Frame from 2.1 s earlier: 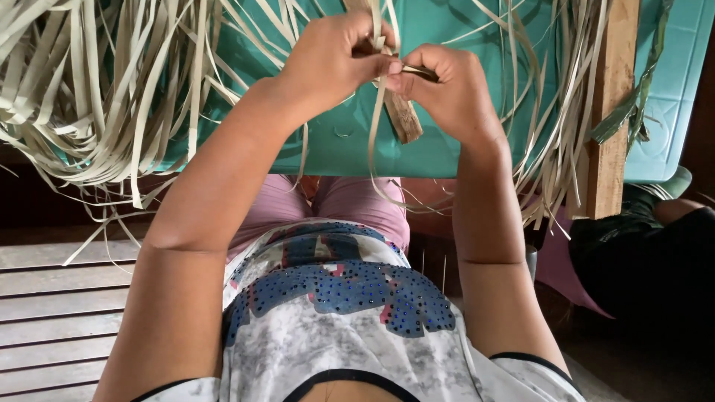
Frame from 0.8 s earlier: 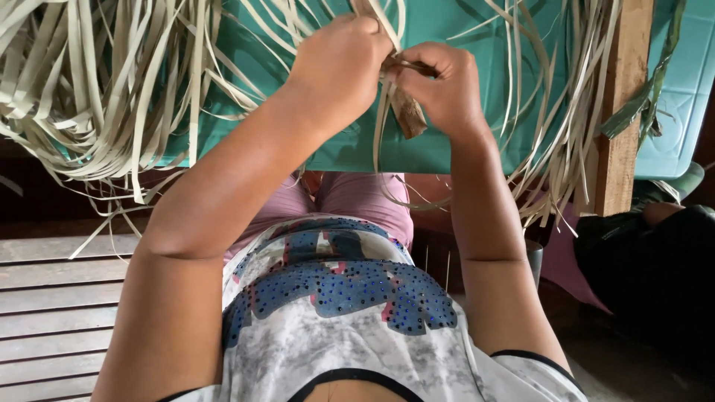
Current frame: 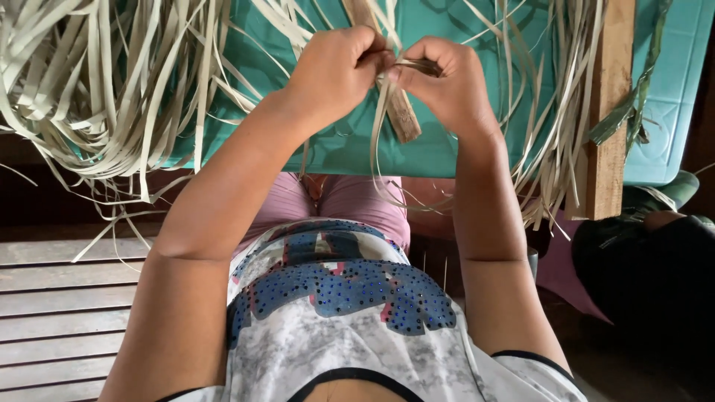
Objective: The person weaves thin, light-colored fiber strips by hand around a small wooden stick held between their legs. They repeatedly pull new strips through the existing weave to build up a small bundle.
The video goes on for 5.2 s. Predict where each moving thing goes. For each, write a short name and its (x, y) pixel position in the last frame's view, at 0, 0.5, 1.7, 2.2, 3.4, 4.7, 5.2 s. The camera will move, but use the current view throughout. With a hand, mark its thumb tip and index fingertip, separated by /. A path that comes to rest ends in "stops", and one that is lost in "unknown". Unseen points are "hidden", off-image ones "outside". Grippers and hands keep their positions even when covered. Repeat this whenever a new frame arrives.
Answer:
small woven piece of pale fiber strips: (388, 71) (395, 69) (381, 71) (377, 74) stops
long pale fiber strip: hidden hidden hidden hidden hidden (569, 45) (552, 57)
left hand: (386, 56)/(385, 64) (398, 55)/(392, 61) (380, 59)/(363, 77) (374, 64)/(335, 79) (381, 72)/(362, 93) (375, 73)/(328, 79) (378, 70)/(334, 82)
right hand: (390, 72)/(401, 78) (401, 71)/(408, 73) (436, 72)/(428, 84) (471, 75)/(466, 16) (387, 75)/(390, 80) (571, 47)/(573, 39) (591, 6)/(581, 9)

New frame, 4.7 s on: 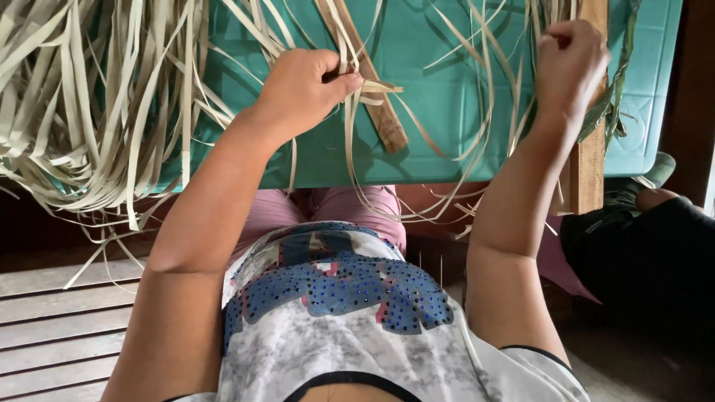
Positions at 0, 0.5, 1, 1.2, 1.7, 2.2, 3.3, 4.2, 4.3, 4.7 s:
small woven piece of pale fiber strips: (357, 85) (361, 84) (363, 79) (367, 80) (364, 80) (367, 76) (354, 57) (361, 82) stops
long pale fiber strip: (547, 40) (532, 56) (367, 64) (386, 75) (344, 163) (253, 67) (213, 38) (249, 63) (247, 55) (193, 65)
left hand: (359, 78)/(312, 88) (361, 75)/(318, 89) (368, 67)/(334, 94) (366, 70)/(332, 89) (364, 70)/(335, 86) (368, 65)/(336, 88) (351, 46)/(351, 58) (370, 74)/(347, 91) (369, 78)/(352, 90) (357, 62)/(336, 90)
right hand: (550, 42)/(551, 34) (567, 6)/(558, 9) outside (391, 17)/(384, 7) (386, 122)/(375, 158) (382, 44)/(363, 40) (516, 74)/(515, 80) (372, 62)/(343, 37) (373, 64)/(351, 42) (371, 63)/(373, 58)

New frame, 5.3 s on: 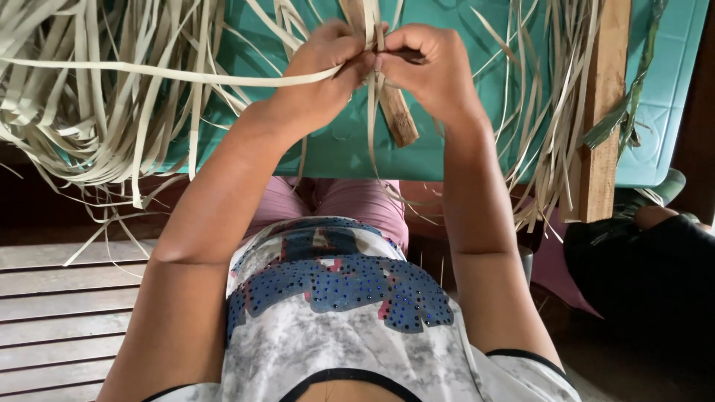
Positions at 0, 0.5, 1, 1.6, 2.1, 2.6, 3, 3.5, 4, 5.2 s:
small woven piece of pale fiber strips: (375, 56) (377, 60) (390, 58) (387, 65) (387, 64) (391, 68) (394, 68) (398, 76) (395, 77) (383, 75)
long pale fiber strip: (184, 75) (190, 57) (195, 49) (178, 72) (175, 81) (179, 83) (178, 82) (180, 84) (176, 83) (169, 85)
left hand: (372, 57)/(375, 60) (366, 46)/(375, 42) (356, 53)/(336, 54) (378, 64)/(362, 28) (380, 56)/(373, 65) (383, 63)/(365, 80) (388, 61)/(361, 84) (395, 67)/(360, 83) (392, 66)/(365, 82) (381, 66)/(350, 81)
right hand: (374, 57)/(380, 63) (381, 52)/(383, 55) (392, 44)/(394, 46) (388, 58)/(392, 65) (394, 52)/(407, 50) (406, 54)/(400, 53) (400, 60)/(400, 57) (406, 63)/(403, 63) (406, 70)/(405, 71) (387, 69)/(390, 66)

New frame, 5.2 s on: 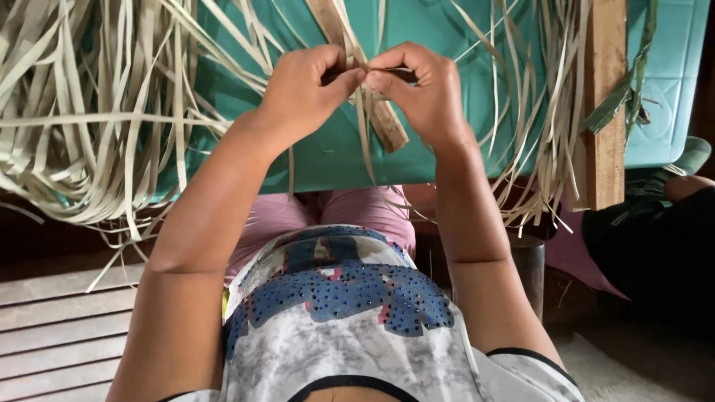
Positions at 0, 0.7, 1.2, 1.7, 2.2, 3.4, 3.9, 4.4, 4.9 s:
long pale fiber strip: hidden hidden (551, 106) (475, 58) (402, 25) (400, 62) (446, 96) (464, 119) (379, 83)
left hand: (363, 71)/(332, 89) (361, 78)/(334, 96) (363, 81)/(331, 102) (364, 78)/(324, 92) (370, 73)/(342, 93) (364, 79)/(333, 94) (343, 83)/(347, 79) (344, 81)/(345, 71) (366, 77)/(327, 92)
right hand: (367, 75)/(370, 71) (400, 71)/(397, 63) (546, 104)/(553, 105) (517, 32)/(504, 34) outside/(425, 10) (408, 65)/(409, 61) (342, 80)/(307, 57) (328, 49)/(319, 49) (375, 89)/(376, 80)

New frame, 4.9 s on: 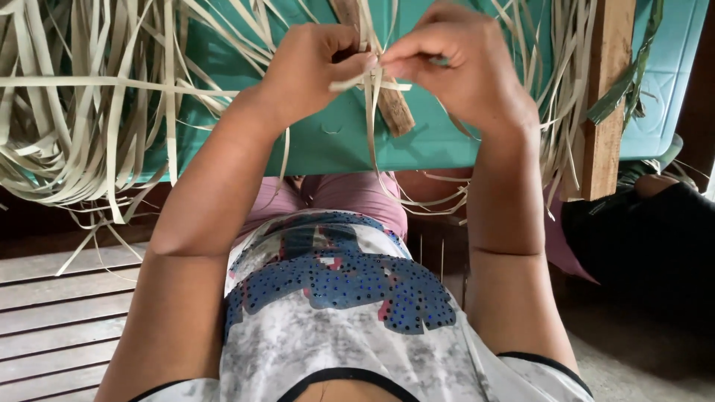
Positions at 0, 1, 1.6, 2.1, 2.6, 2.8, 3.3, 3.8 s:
left hand: (370, 54)/(327, 67) (362, 61)/(336, 75) (367, 61)/(366, 37) (366, 58)/(365, 66) (366, 56)/(361, 64) (365, 57)/(361, 65) (367, 63)/(366, 74) (370, 66)/(370, 72)
right hand: (383, 67)/(385, 58) (379, 62)/(384, 53) (381, 60)/(385, 65) (384, 58)/(394, 62) (381, 52)/(374, 35) (375, 58)/(373, 38) (377, 65)/(383, 65) (382, 67)/(388, 63)

